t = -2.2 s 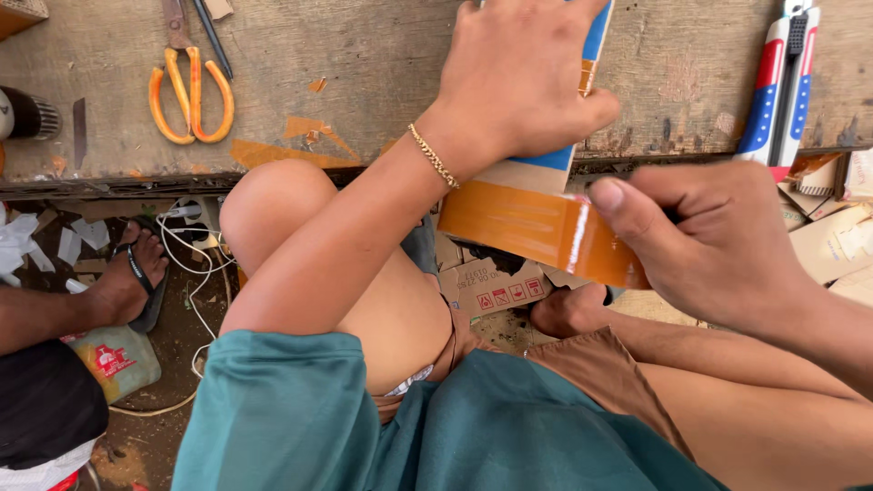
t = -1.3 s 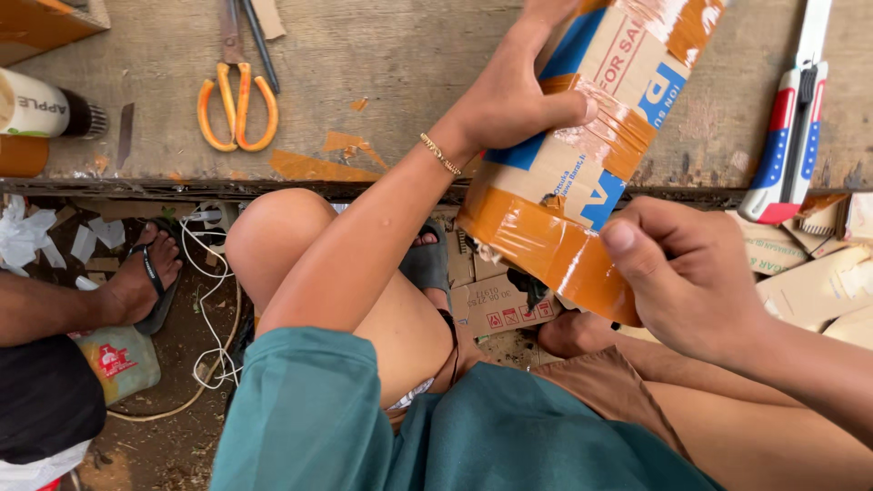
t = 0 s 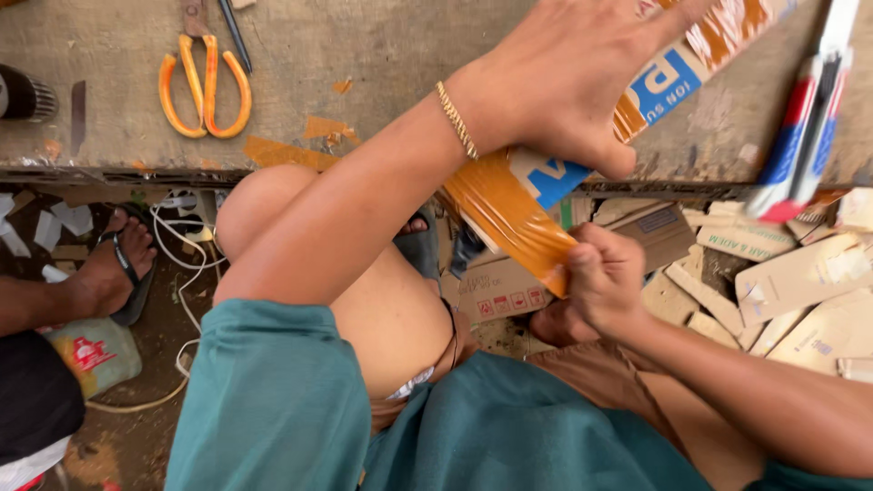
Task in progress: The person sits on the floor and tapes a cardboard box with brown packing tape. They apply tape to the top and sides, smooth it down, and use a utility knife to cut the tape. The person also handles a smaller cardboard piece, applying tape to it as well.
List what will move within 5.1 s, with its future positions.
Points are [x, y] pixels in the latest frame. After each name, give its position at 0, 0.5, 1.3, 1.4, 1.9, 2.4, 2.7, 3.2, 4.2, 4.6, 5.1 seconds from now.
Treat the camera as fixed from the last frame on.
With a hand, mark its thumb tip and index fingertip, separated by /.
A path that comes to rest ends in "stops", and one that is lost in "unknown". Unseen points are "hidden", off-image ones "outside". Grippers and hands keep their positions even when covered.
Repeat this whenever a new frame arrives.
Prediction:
long taped cardboard box: [648, 68] [686, 22] [686, 22] [686, 22] [686, 22] [686, 22] [686, 22] [631, 40] [567, 35] [572, 34] outside
roll of brown packing tape: [573, 269] [530, 259] [553, 264] [553, 264] [559, 267] [547, 270] [549, 267] [540, 303] [347, 44] [337, 94] [337, 94]
red, white and blue utility knife: [808, 116] [808, 116] [799, 139] [798, 142] [791, 161] [840, 121] [816, 138] stops
left hand: [614, 138]/outside [521, 156]/[471, 125] [566, 265]/[552, 209] [570, 265]/[551, 209] [571, 257]/[559, 212] [558, 258]/[552, 223] [560, 255]/[552, 219] [561, 286]/[561, 252] [376, 90]/[391, 40] [405, 158]/[390, 33] [532, 190]/[508, 23]
right hand: [579, 240]/[576, 263] [789, 136]/outside [843, 223]/[812, 186] [802, 233]/[742, 185] [694, 183]/[684, 166] [825, 97]/[871, 85] [741, 88]/[787, 38] [514, 204]/[457, 67] [669, 198]/[585, 115] [625, 239]/[652, 112] [595, 124]/[641, 39]

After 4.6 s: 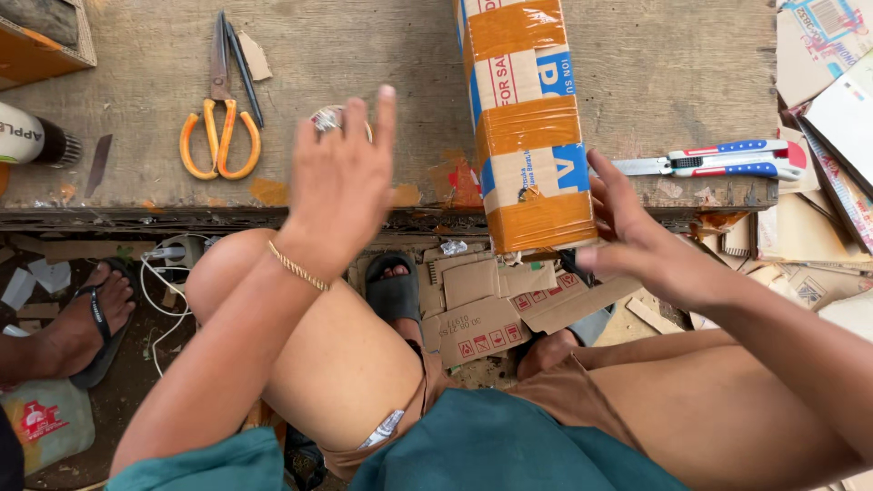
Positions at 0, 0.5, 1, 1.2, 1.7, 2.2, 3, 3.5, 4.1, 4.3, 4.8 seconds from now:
long taped cardboard box: [522, 89] [536, 30] outside outside [525, 64] [514, 145] [543, 163] [531, 167] [558, 151] stops
cardboard piece with blue label and red symbols: [573, 297] [573, 297] [573, 297] [573, 297] [573, 297] [571, 292] [595, 292] [601, 282] [628, 276] [654, 270] [574, 228]
left hand: [394, 193]/[384, 93] [503, 217]/[475, 90] [512, 111]/[470, 63] [514, 101]/[457, 53] [505, 127]/[472, 72] [499, 139]/[496, 106] [523, 159]/[520, 144] [522, 177]/[504, 145] [524, 120]/[549, 146] [524, 104]/[567, 109] [569, 158]/[567, 141]
right hand: [582, 248]/[590, 151] [548, 159]/[575, 100] [533, 117]/[569, 66] [534, 113]/[585, 52] [539, 188]/[551, 160] [600, 307]/[566, 280] [587, 283]/[583, 266] [614, 281]/[608, 260] [760, 361]/[690, 348] [668, 272]/[620, 235] [633, 186]/[615, 162]

